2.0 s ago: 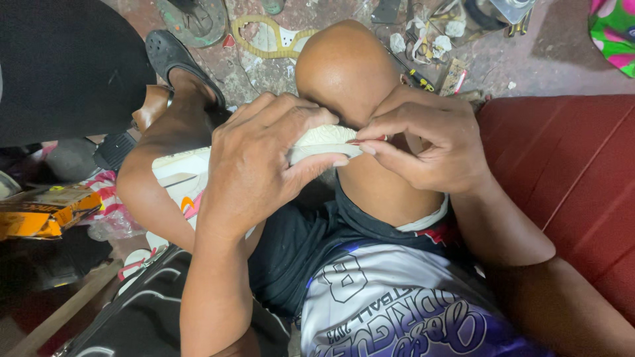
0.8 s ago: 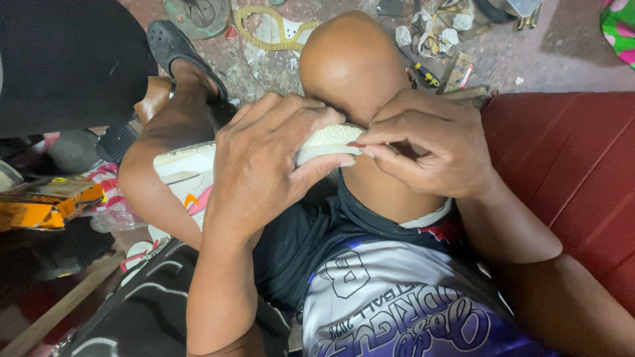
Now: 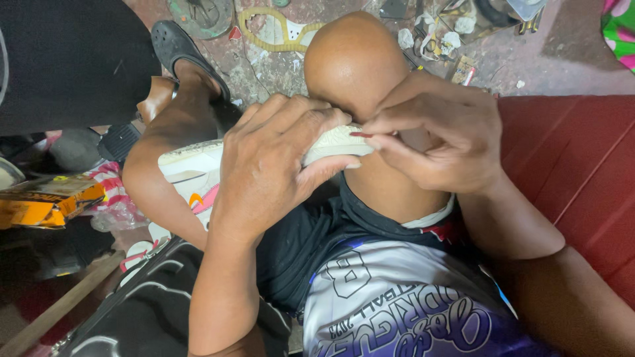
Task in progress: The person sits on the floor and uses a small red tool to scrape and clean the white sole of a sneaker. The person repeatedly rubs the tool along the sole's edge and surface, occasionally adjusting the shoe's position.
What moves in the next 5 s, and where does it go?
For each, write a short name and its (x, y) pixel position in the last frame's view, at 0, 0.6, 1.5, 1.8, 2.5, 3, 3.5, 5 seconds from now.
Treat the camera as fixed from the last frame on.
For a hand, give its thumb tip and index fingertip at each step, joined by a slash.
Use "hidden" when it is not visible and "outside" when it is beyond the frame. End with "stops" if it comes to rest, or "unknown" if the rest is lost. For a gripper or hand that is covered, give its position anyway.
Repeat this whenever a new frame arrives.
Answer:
white sneaker with pink swoosh: (321, 147) (324, 142) (324, 145) (323, 144) (324, 144) (319, 150) (315, 152) (297, 158)
small red scraping tool: (361, 134) (352, 144) (362, 146) (352, 135) (350, 144) (366, 133) (346, 147) (336, 146)
left hand: (358, 164)/(340, 116) (361, 161)/(342, 112) (360, 160)/(341, 112) (363, 161)/(342, 115) (360, 161)/(341, 114) (355, 163)/(338, 114) (350, 160)/(333, 121) (330, 165)/(311, 121)
right hand: (363, 137)/(368, 130) (354, 147)/(364, 138) (362, 146)/(370, 136) (358, 140)/(365, 130) (355, 148)/(362, 135) (367, 138)/(370, 128) (352, 150)/(358, 141) (344, 148)/(343, 140)

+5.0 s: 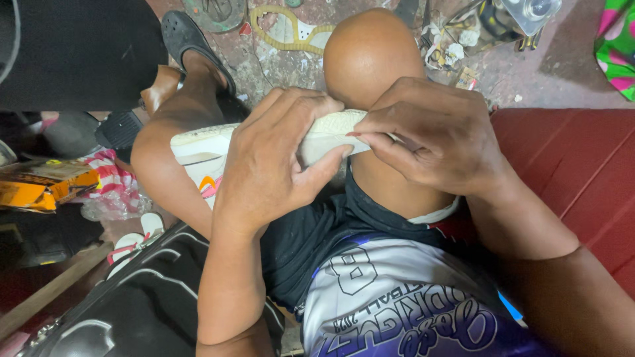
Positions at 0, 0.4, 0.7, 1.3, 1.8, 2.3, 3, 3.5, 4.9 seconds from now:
white sneaker with pink swoosh: (316, 142) (314, 142) (316, 141) (316, 142) (314, 143) (316, 143) (316, 144) (317, 143) (329, 121)
small red scraping tool: (353, 134) (342, 134) (352, 133) (350, 135) (333, 136) (354, 123) (345, 137) (335, 126) (401, 66)
left hand: (347, 150)/(333, 105) (344, 150)/(332, 107) (345, 148)/(332, 106) (347, 146)/(333, 106) (349, 147)/(332, 105) (347, 150)/(334, 107) (348, 147)/(331, 108) (348, 148)/(333, 107) (314, 137)/(289, 104)
right hand: (360, 137)/(361, 127) (349, 139)/(355, 129) (356, 138)/(360, 128) (358, 137)/(360, 131) (347, 139)/(352, 132) (359, 131)/(362, 123) (352, 140)/(357, 132) (355, 125)/(359, 119) (373, 126)/(379, 65)

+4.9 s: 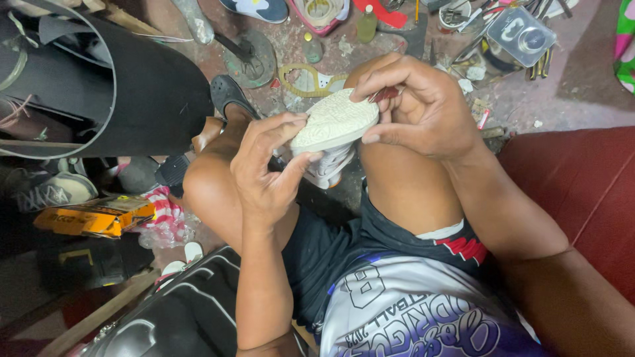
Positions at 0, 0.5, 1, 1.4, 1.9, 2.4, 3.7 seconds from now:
white sneaker with pink swoosh: (330, 139) (336, 192) (328, 196) (318, 177) (277, 190) (338, 160) (334, 82)
small red scraping tool: (385, 94) (349, 105) (344, 131) (355, 135) hidden hidden hidden
left hand: (319, 153)/(298, 126) (334, 180)/(301, 170) (317, 193)/(289, 173) (305, 176)/(290, 151) (234, 126)/(276, 78) (361, 148)/(380, 124) (348, 144)/(321, 128)
right hand: (367, 142)/(367, 95) (342, 127)/(329, 94) (334, 179)/(321, 130) (339, 177)/(331, 137) (341, 102)/(332, 110) (346, 114)/(319, 127) (373, 61)/(325, 70)

